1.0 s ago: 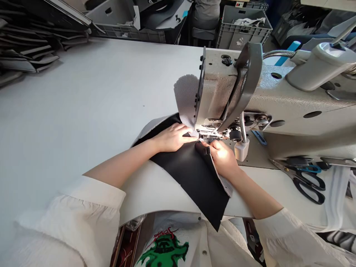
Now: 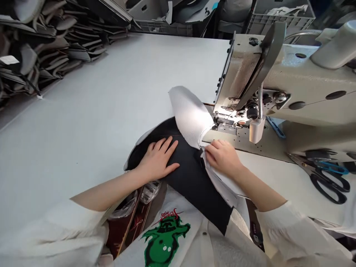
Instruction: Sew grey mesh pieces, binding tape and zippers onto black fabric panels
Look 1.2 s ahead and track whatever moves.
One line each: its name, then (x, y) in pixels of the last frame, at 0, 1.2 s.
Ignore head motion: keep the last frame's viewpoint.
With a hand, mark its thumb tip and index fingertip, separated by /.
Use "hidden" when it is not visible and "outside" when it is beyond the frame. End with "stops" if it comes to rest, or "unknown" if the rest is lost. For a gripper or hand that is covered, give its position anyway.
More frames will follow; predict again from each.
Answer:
black-handled scissors: (320, 177) (244, 159)
right hand: (209, 150)/(208, 151) (249, 166)/(241, 152)

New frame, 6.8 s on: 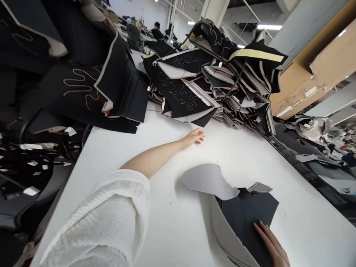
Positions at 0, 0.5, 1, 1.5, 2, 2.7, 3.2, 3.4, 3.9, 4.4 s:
black fabric panel with grey mesh pieces: (242, 215) (237, 210) outside outside outside outside outside outside outside outside
black embroidered panel with zipper: (181, 96) (184, 97) (171, 200) hidden outside (190, 209) hidden hidden (228, 242) (223, 254)
left hand: (204, 132)/(203, 135) (187, 119)/(190, 123) outside unknown
right hand: (261, 249)/(259, 225) (267, 249)/(254, 220) outside outside outside outside outside outside outside outside

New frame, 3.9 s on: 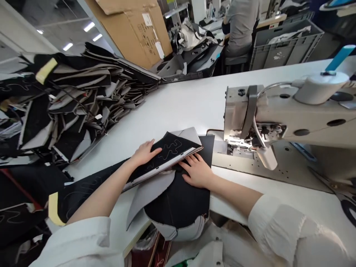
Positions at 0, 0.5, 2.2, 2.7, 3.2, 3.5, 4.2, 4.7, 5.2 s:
black fabric panel with grey mesh pieces: (179, 197) (178, 196) (206, 229) (212, 233) (219, 239) (218, 237) (223, 238) (227, 238) (222, 245)
black embroidered panel with zipper: (133, 174) (131, 181) (164, 162) (162, 167) (172, 166) (174, 165) (175, 166) (176, 166) (173, 168)
left hand: (162, 152)/(157, 145) (163, 154)/(156, 153) (209, 164)/(213, 157) (220, 162)/(221, 150) (227, 162)/(229, 153) (227, 163)/(230, 152) (228, 163)/(230, 152) (231, 159)/(232, 151) (221, 174)/(223, 166)
right hand: (182, 178)/(179, 164) (182, 177)/(179, 162) (208, 169)/(193, 173) (219, 210)/(210, 200) (222, 213)/(216, 203) (223, 214)/(216, 204) (225, 217)/(219, 211) (231, 215)/(223, 207) (230, 224)/(219, 210)

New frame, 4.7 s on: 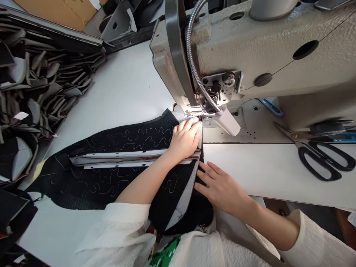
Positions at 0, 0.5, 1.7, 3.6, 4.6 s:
black fabric panel with grey mesh pieces: (197, 209) (194, 217) (188, 192) (181, 178) (178, 180)
black embroidered panel with zipper: (125, 159) (122, 161) (125, 141) (120, 139) (130, 137)
left hand: (198, 133)/(200, 123) (188, 152)/(191, 142) (192, 125)/(199, 123) (195, 132)/(196, 121) (191, 141)/(199, 127)
right hand: (202, 188)/(194, 183) (201, 195)/(191, 186) (202, 183)/(191, 168) (205, 130)/(199, 122) (202, 156)/(195, 154)

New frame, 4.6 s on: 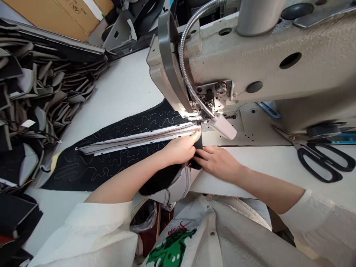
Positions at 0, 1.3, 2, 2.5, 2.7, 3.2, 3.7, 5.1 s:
black fabric panel with grey mesh pieces: (178, 184) (182, 174) (181, 173) (181, 172) (181, 172) (179, 165) (186, 159) (199, 136)
black embroidered panel with zipper: (131, 142) (126, 141) (128, 140) (129, 140) (128, 141) (134, 137) (135, 132) (136, 123)
left hand: (190, 145)/(198, 131) (192, 151)/(197, 131) (188, 151)/(198, 132) (191, 152)/(198, 133) (189, 161)/(194, 138) (192, 148)/(199, 132) (181, 149)/(195, 136) (184, 137)/(196, 131)
right hand: (201, 159)/(195, 157) (211, 139)/(200, 135) (206, 137)/(199, 126) (204, 136)/(198, 128) (209, 152)/(198, 150) (202, 159)/(193, 162) (188, 186)/(178, 174) (182, 163)/(185, 143)

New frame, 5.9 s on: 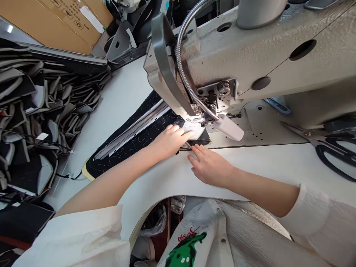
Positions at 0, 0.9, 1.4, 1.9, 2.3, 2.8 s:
black fabric panel with grey mesh pieces: (200, 139) (148, 78) (143, 59) (159, 88) (170, 107) (166, 113)
black embroidered panel with zipper: (136, 130) (139, 141) (147, 114) (131, 149) (120, 175) (125, 184)
left hand: (177, 139)/(191, 134) (190, 130)/(201, 127) (188, 131)/(198, 129) unknown
right hand: (192, 168)/(189, 156) (182, 165)/(178, 153) (181, 163)/(177, 153) (184, 166)/(179, 162) (187, 173)/(177, 174) (181, 164)/(182, 170)

